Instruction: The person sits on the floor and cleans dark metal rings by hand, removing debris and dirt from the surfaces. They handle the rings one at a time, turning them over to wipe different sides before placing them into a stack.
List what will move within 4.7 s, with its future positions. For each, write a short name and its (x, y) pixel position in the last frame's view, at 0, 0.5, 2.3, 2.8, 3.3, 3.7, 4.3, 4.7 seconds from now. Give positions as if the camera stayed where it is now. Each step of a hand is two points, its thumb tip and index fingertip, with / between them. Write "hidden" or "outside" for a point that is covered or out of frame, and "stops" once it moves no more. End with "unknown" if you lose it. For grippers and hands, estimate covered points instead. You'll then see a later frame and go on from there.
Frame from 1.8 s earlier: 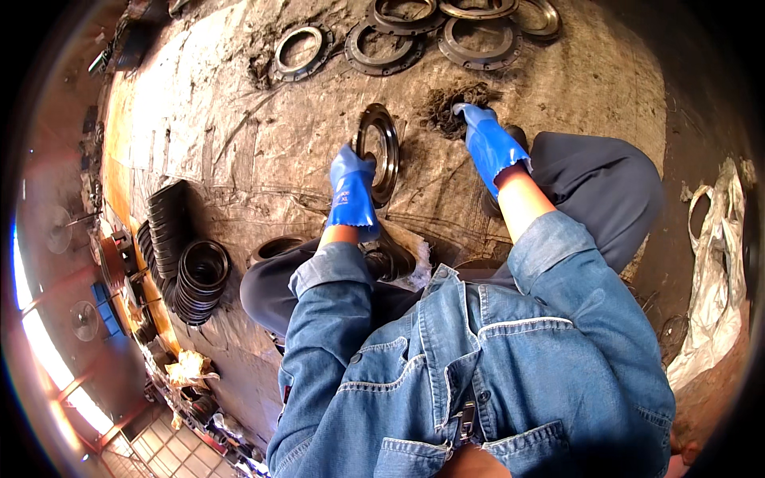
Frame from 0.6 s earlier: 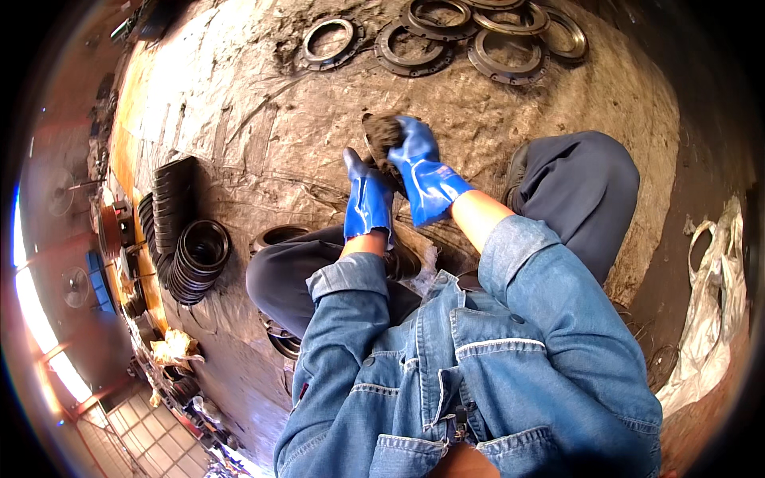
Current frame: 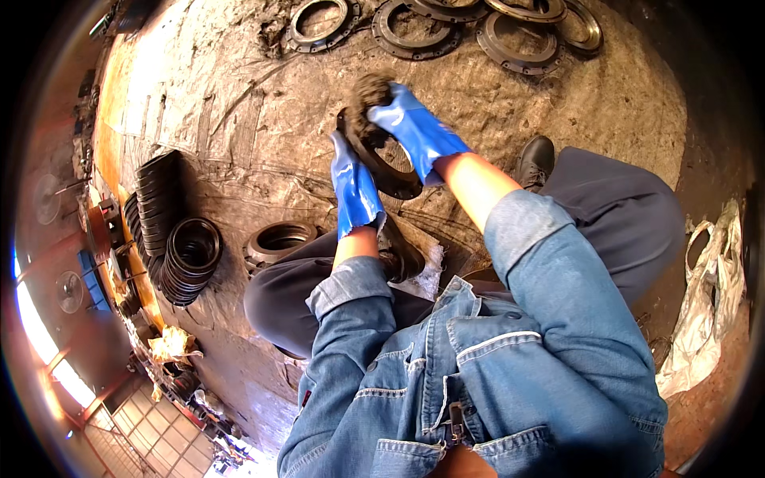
dark metal flanged ring: (380, 155) (366, 163) (385, 144) (315, 160) (277, 235) (287, 233) (280, 239) (278, 242)
dirty frayed rag: (371, 100) (389, 127) (509, 46) (511, 33) (543, 31) (531, 27) (539, 18) (506, 4)
left hand: (327, 135)/(358, 135) (324, 153)/(335, 153) (380, 129)/(388, 150) (287, 139)/(298, 143) (251, 227)/(263, 230) (264, 227)/(260, 238) (254, 240)/(244, 255) (155, 164)/(181, 142)
right hand: (360, 112)/(359, 96) (380, 124)/(381, 114) (519, 38)/(504, 29) (556, 38)/(542, 22) (569, 39)/(557, 24) (557, 30)/(546, 15) (564, 19)/(550, 12) outside

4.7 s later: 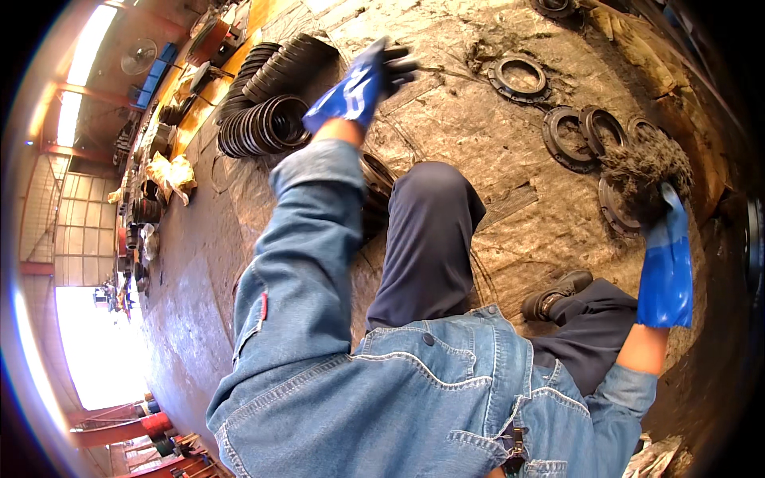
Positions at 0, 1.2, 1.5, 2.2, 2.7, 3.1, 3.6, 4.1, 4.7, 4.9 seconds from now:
dirty frayed rag: (646, 173) (536, 109) (455, 53) (396, 72) (431, 79) (397, 115) (482, 91) (533, 101) (523, 110) (531, 83)
low round dark stool: hidden hidden hidden (473, 318) (514, 305) (551, 309) hidden hidden hidden hidden
left hand: (386, 38)/(410, 49) (534, 55)/(542, 70) (438, 22)/(463, 37) (402, 61)/(420, 40) (416, 62)/(448, 71) (380, 89)/(410, 87) (453, 63)/(473, 62) (507, 57)/(529, 69) (516, 66)/(539, 86) (513, 52)/(527, 64)
right hand: (664, 184)/(656, 173) (650, 146)/(626, 121) (520, 263)/(522, 272) (460, 347)/(453, 340) (498, 347)/(488, 347) (533, 338)/(519, 337) (522, 158)/(515, 156) (533, 86)/(519, 53) (532, 119)/(514, 78) (521, 89)/(511, 57)

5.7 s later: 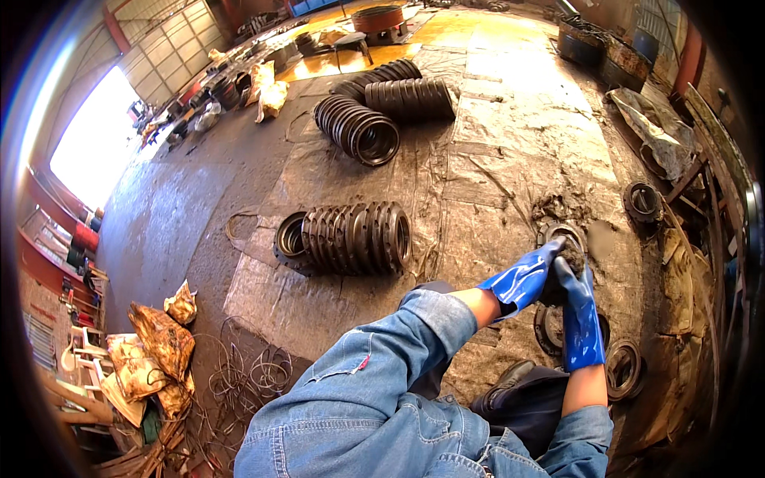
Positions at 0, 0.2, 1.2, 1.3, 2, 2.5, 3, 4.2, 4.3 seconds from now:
dirty frayed rag: (562, 269) (555, 285) (562, 286) (561, 286) (563, 278) (584, 327) (565, 337) (609, 305) (610, 283)
dark metal flanged ring: (565, 237) (565, 237) (565, 237) (565, 237) (565, 237) (565, 237) (561, 246) (480, 297) (464, 301)
left hand: (560, 238)/(573, 265) (561, 242)/(570, 261) (564, 247)/(570, 266) (563, 246)/(570, 268) (557, 253)/(566, 256) (503, 276)/(496, 265) (551, 267)/(551, 259) (498, 287)/(489, 279) (490, 293)/(481, 285)
right hand: (554, 259)/(557, 241) (566, 256)/(563, 252) (575, 257)/(562, 254) (574, 256)/(563, 253) (578, 259)/(578, 247) (582, 325)/(588, 318) (565, 345)/(578, 325) (617, 293)/(624, 289) (626, 274)/(629, 265)

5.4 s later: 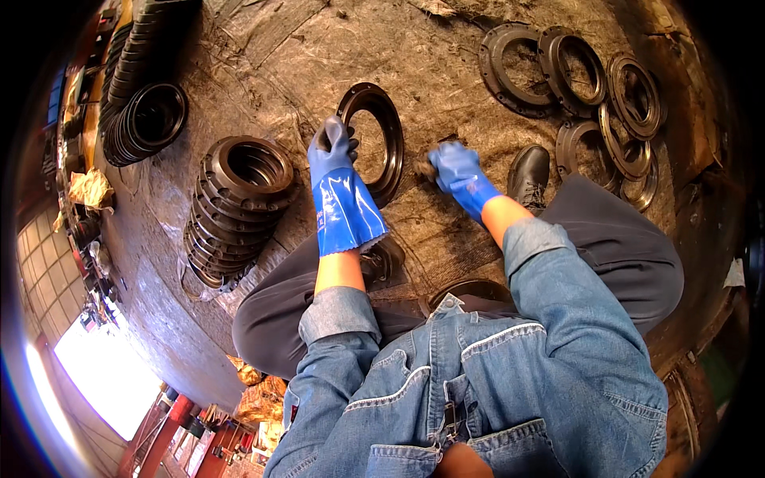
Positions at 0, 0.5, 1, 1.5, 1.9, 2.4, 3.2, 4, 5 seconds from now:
dirty frayed rag: (438, 163) (387, 123) (390, 175) (366, 118) (359, 174) (379, 117) (430, 163) (444, 179) (438, 150)
dark metal flanged ring: (369, 143) (371, 134) (377, 129) (381, 137) (375, 135) (371, 140) (391, 170) (411, 182) (418, 160)
left hand: (339, 113)/(344, 116) (336, 115)/(344, 121) (339, 115)/(344, 121) (316, 126)/(336, 138) (310, 130)/(329, 138) (304, 134)/(322, 135) (396, 141)/(362, 131) (354, 158)/(364, 147) (356, 133)/(389, 138)
right hand: (441, 171)/(435, 157) (393, 129)/(382, 124) (384, 163)/(377, 161) (385, 114)/(381, 118) (367, 181)/(368, 170) (378, 121)/(378, 110) (437, 154)/(431, 148) (457, 174)/(444, 169) (440, 166)/(448, 135)

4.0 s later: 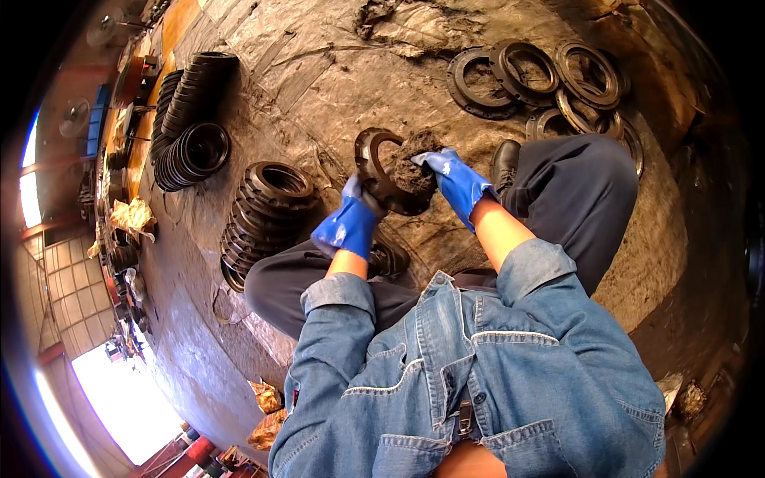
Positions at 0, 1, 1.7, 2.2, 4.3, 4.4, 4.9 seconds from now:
dirty frayed rag: (416, 165) (417, 154) (392, 119) (433, 188) (441, 72) (431, 74) (431, 78)
dark metal flanged ring: (392, 171) (394, 159) (391, 171) (392, 163) (394, 157) (357, 157) (290, 170)
left hand: (356, 170)/(365, 164) (353, 147)/(382, 153) (352, 155)/(368, 165) (350, 148)/(372, 158) (373, 132)/(375, 154) (332, 131)/(343, 153) (268, 157)/(281, 170)
right hand: (423, 156)/(416, 159) (420, 165)/(423, 141) (399, 120)/(402, 106) (434, 189)/(435, 179) (452, 70)/(461, 37) (445, 76)/(447, 41) (449, 81)/(440, 43)

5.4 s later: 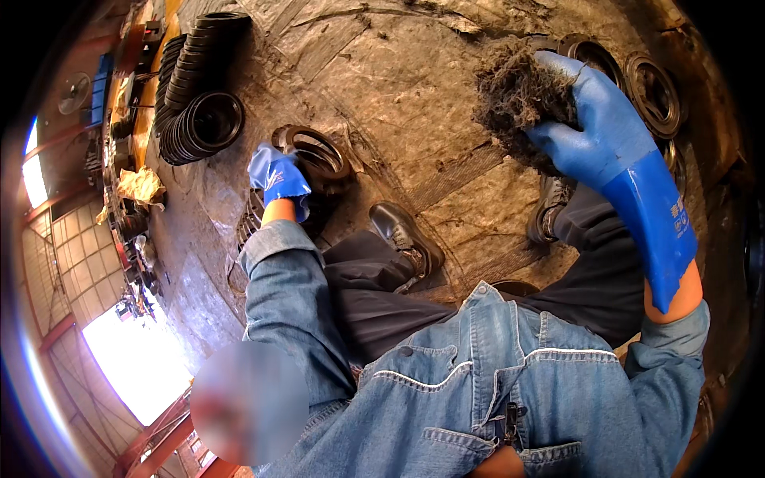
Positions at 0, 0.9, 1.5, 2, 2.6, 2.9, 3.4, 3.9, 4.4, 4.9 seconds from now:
dirty frayed rag: (524, 102) (462, 8) (657, 98) (648, 112) (635, 99) (627, 100) (464, 193) (462, 199) (502, 152) (462, 158)
dark metal grooved ring: (654, 96) (654, 96) (654, 96) (651, 94) (641, 110) (604, 84) (438, 159) (450, 170) (433, 170) (422, 165)
left hand: (294, 150)/(272, 154) (355, 82)/(364, 105) (396, 74)/(406, 87) (362, 115)/(368, 120) (365, 136)/(372, 133) (387, 125)/(390, 115) (425, 118)/(407, 122) (456, 144)/(435, 131) (419, 137)/(419, 133) (390, 143)/(400, 149)
right hand: (545, 113)/(537, 52) (497, 60)/(506, 14) (660, 114)/(663, 107) (640, 124)/(643, 107) (643, 105)/(647, 99) (652, 85)/(638, 77) (484, 162)/(460, 166) (438, 173)/(436, 164) (522, 119)/(499, 132) (457, 144)/(468, 138)

